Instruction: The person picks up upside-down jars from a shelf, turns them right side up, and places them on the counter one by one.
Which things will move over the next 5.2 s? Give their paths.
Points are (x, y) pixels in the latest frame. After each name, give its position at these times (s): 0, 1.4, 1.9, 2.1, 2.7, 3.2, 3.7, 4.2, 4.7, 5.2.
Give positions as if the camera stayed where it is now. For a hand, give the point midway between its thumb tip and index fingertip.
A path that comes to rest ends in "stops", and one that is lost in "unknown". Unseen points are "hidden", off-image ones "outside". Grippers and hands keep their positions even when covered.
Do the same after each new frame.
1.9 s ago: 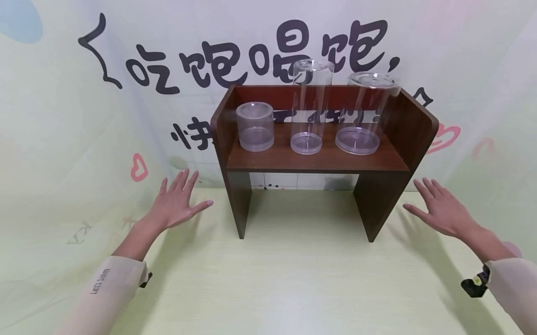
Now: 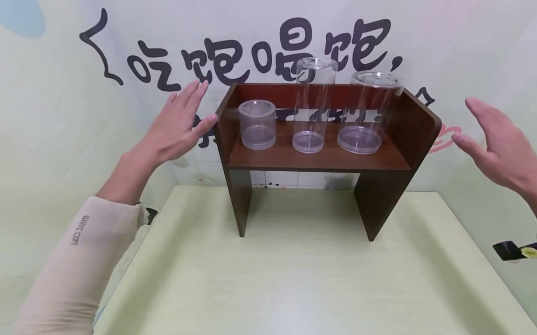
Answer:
large wide clear plastic jar: (368, 113) (368, 113) (368, 113) (367, 114) (371, 116) (379, 119) (387, 137) (383, 168) (366, 186) (352, 191)
left hand: (204, 99) (230, 102) unknown
right hand: (451, 116) (367, 84) (355, 90) (352, 91) (356, 93) (371, 99) (386, 117) (393, 149) (378, 166) (372, 174)

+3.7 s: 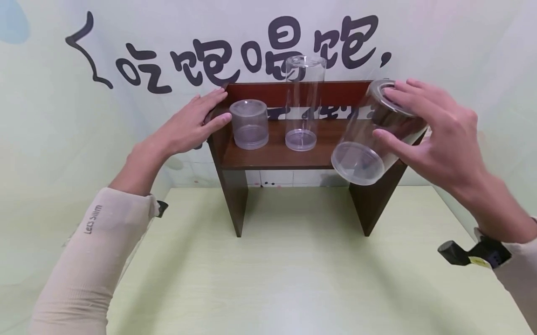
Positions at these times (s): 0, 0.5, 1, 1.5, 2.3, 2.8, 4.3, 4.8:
large wide clear plastic jar: (377, 133) (375, 164) (360, 182) (347, 187) (330, 190) (318, 197) (242, 229) (221, 239)
left hand: (222, 105) (221, 107) (221, 107) (260, 159) (295, 199) (284, 202) (223, 222) (209, 229)
right hand: (373, 113) (380, 145) (367, 162) (363, 170) (353, 176) (340, 186) (389, 110) (387, 103)

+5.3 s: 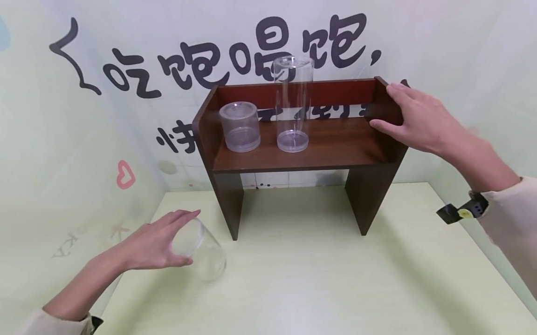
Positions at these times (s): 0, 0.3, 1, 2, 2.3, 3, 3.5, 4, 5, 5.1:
large wide clear plastic jar: (197, 248) (193, 249) (189, 249) (186, 256) stops
left hand: (190, 235) (186, 235) (186, 237) (226, 213) (236, 180) (254, 104) (269, 75) (277, 65) (282, 63) (281, 61)

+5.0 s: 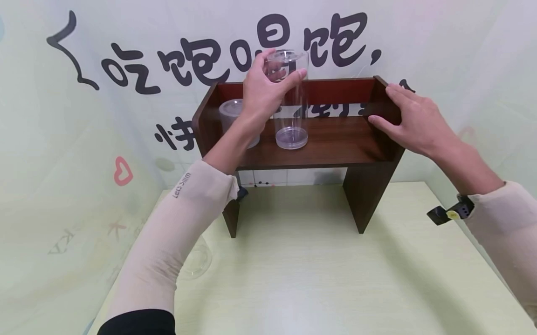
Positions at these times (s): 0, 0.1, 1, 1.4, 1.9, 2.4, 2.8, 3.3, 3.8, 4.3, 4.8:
tall slim clear plastic jar: (289, 99) (290, 99) (301, 117) (302, 145) (292, 173) (292, 189) (287, 195) (284, 196) (291, 201) (302, 208) (312, 213)
left hand: (283, 60) (283, 59) (289, 74) (283, 106) (260, 142) (245, 165) (236, 174) (237, 178) (241, 185) (234, 182) (232, 156)

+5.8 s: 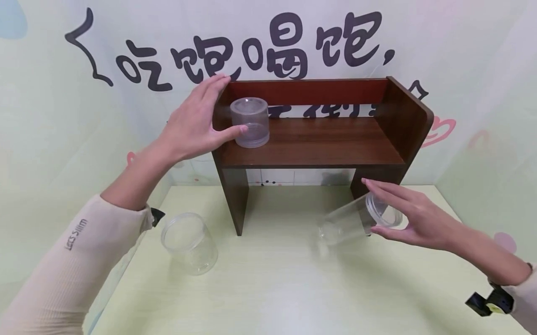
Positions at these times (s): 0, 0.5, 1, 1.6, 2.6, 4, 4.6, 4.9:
tall slim clear plastic jar: (360, 219) (376, 230) (388, 238) (391, 240) (398, 247) stops
left hand: (231, 103) (232, 109) (227, 106) (227, 107) (228, 102) (222, 96) unknown
right hand: (361, 208) (367, 214) (378, 223) (382, 226) (354, 184) (260, 115) (241, 107) (240, 108)

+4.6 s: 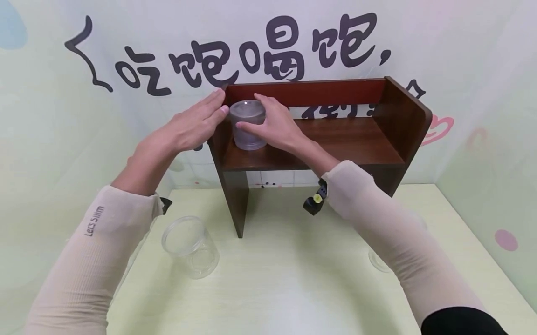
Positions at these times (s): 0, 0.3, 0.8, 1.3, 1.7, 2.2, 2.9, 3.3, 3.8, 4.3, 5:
short frosted plastic jar: (248, 125) (249, 125) (258, 126) (270, 129) (285, 137) (310, 155) (321, 193) (319, 214) (310, 218) (306, 214) (300, 215)
right hand: (239, 110) (238, 111) (247, 112) (260, 115) (276, 122) (302, 142) (314, 184) (313, 205) (312, 208) (311, 206) (307, 210)

